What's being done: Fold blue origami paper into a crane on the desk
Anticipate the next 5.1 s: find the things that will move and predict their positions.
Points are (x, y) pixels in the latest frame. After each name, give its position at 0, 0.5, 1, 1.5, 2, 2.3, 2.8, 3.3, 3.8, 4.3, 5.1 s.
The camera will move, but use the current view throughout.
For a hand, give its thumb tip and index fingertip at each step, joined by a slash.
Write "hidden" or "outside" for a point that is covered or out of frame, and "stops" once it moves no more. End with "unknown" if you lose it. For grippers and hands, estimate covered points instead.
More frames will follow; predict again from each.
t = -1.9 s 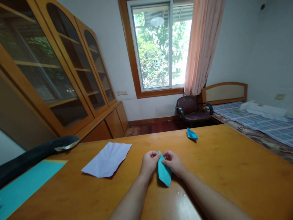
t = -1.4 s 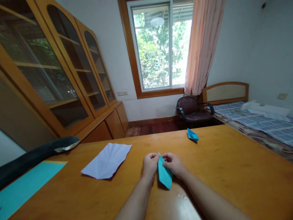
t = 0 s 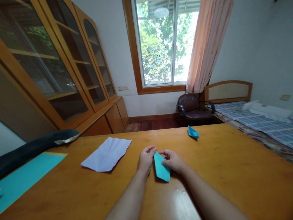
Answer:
folded turquoise origami paper: (162, 167) (165, 152) (163, 148) (164, 148) (164, 147) (165, 145) (161, 148) (158, 148) stops
left hand: (158, 148)/(155, 147) (164, 157)/(160, 147) (166, 159)/(160, 144) (166, 159)/(153, 143) (164, 154)/(159, 148) (160, 153)/(159, 153) (166, 158)/(167, 155) (163, 156)/(165, 156) stops
right hand: (162, 165)/(158, 156) (166, 151)/(167, 143) (165, 156)/(166, 140) (164, 155)/(166, 141) (165, 153)/(168, 141) (167, 151)/(170, 142) (165, 150)/(163, 149) (165, 157)/(160, 152) (166, 156)/(161, 154) (167, 155)/(165, 158) (166, 155)/(163, 156)

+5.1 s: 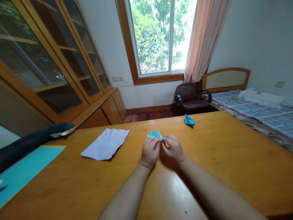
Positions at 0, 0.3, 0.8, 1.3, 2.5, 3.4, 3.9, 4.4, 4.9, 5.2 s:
folded turquoise origami paper: (155, 135) (157, 136) (157, 137) (159, 138) (159, 146) stops

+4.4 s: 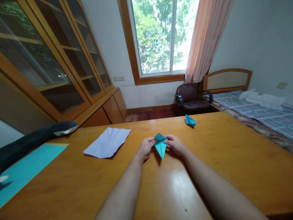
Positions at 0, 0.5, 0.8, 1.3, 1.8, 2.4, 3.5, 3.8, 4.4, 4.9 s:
folded turquoise origami paper: (160, 145) (160, 145) (161, 145) (161, 147) (160, 146) (164, 139) (159, 140) (159, 142) (160, 141) (161, 143)
left hand: (158, 140)/(160, 139) (160, 141)/(161, 143) (161, 141)/(160, 140) (163, 142)/(158, 136) (161, 140)/(156, 134) (154, 137)/(152, 136) (158, 137)/(157, 136) (158, 138)/(155, 134) (157, 145)/(157, 135) (158, 139)/(159, 138)
right hand: (164, 142)/(163, 140) (162, 140)/(165, 142) (162, 140)/(165, 141) (161, 143)/(163, 138) (163, 140)/(165, 136) (168, 135)/(171, 134) (164, 138)/(163, 136) (162, 139)/(161, 133) (165, 140)/(164, 135) (163, 141)/(163, 139)

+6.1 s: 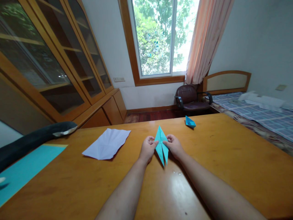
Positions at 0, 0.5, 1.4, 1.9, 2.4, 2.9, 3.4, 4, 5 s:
folded turquoise origami paper: (162, 145) (161, 149) (161, 148) (163, 149) (158, 140) (157, 138) (155, 136) (159, 137) (159, 137)
left hand: (160, 141)/(155, 140) (162, 145)/(162, 142) (161, 145)/(159, 139) (161, 151)/(161, 140) (157, 144)/(154, 134) (156, 141)/(154, 134) (156, 140)/(153, 134) (162, 145)/(160, 139) (161, 142)/(161, 143)
right hand: (162, 142)/(166, 140) (161, 145)/(164, 141) (160, 145)/(161, 136) (162, 145)/(163, 137) (164, 141)/(165, 133) (166, 140)/(166, 134) (171, 134)/(173, 128) (161, 145)/(161, 142) (161, 141)/(162, 144)

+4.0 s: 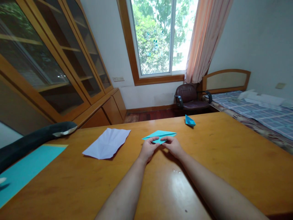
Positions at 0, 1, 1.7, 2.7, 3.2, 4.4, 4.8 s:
folded turquoise origami paper: (159, 136) (159, 136) (159, 136) (161, 135) (163, 141) (162, 134) (159, 136)
left hand: (162, 144)/(159, 138) (161, 141)/(161, 142) (160, 141)/(161, 141) (160, 139)/(160, 137) (148, 134)/(148, 133) (156, 138)/(148, 130) (162, 144)/(160, 135)
right hand: (161, 144)/(161, 141) (161, 140)/(162, 143) (161, 140)/(161, 143) (164, 137)/(163, 137) (169, 140)/(166, 136) (165, 138)/(162, 139) (166, 140)/(161, 137)

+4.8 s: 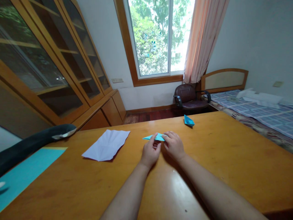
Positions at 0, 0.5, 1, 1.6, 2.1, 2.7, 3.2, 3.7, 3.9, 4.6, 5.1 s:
folded turquoise origami paper: (158, 137) (156, 134) (159, 136) (159, 136) (159, 135) (159, 135) (160, 134) (164, 136) (160, 141) (160, 152) (143, 138)
left hand: (161, 145)/(159, 135) (158, 140)/(156, 135) (162, 144)/(159, 140) (161, 143)/(159, 140) (159, 139)/(160, 141) (159, 139)/(158, 138) (156, 138)/(157, 137) (165, 153)/(168, 148) (142, 138)/(147, 136) (160, 146)/(157, 136) (141, 139)/(141, 137)
right hand: (165, 140)/(160, 138) (163, 142)/(160, 135) (161, 143)/(162, 141) (161, 142)/(161, 141) (161, 139)/(161, 141) (160, 139)/(163, 139) (165, 137)/(163, 137) (171, 135)/(169, 136) (168, 140)/(166, 140) (163, 140)/(162, 137) (161, 144)/(161, 143)

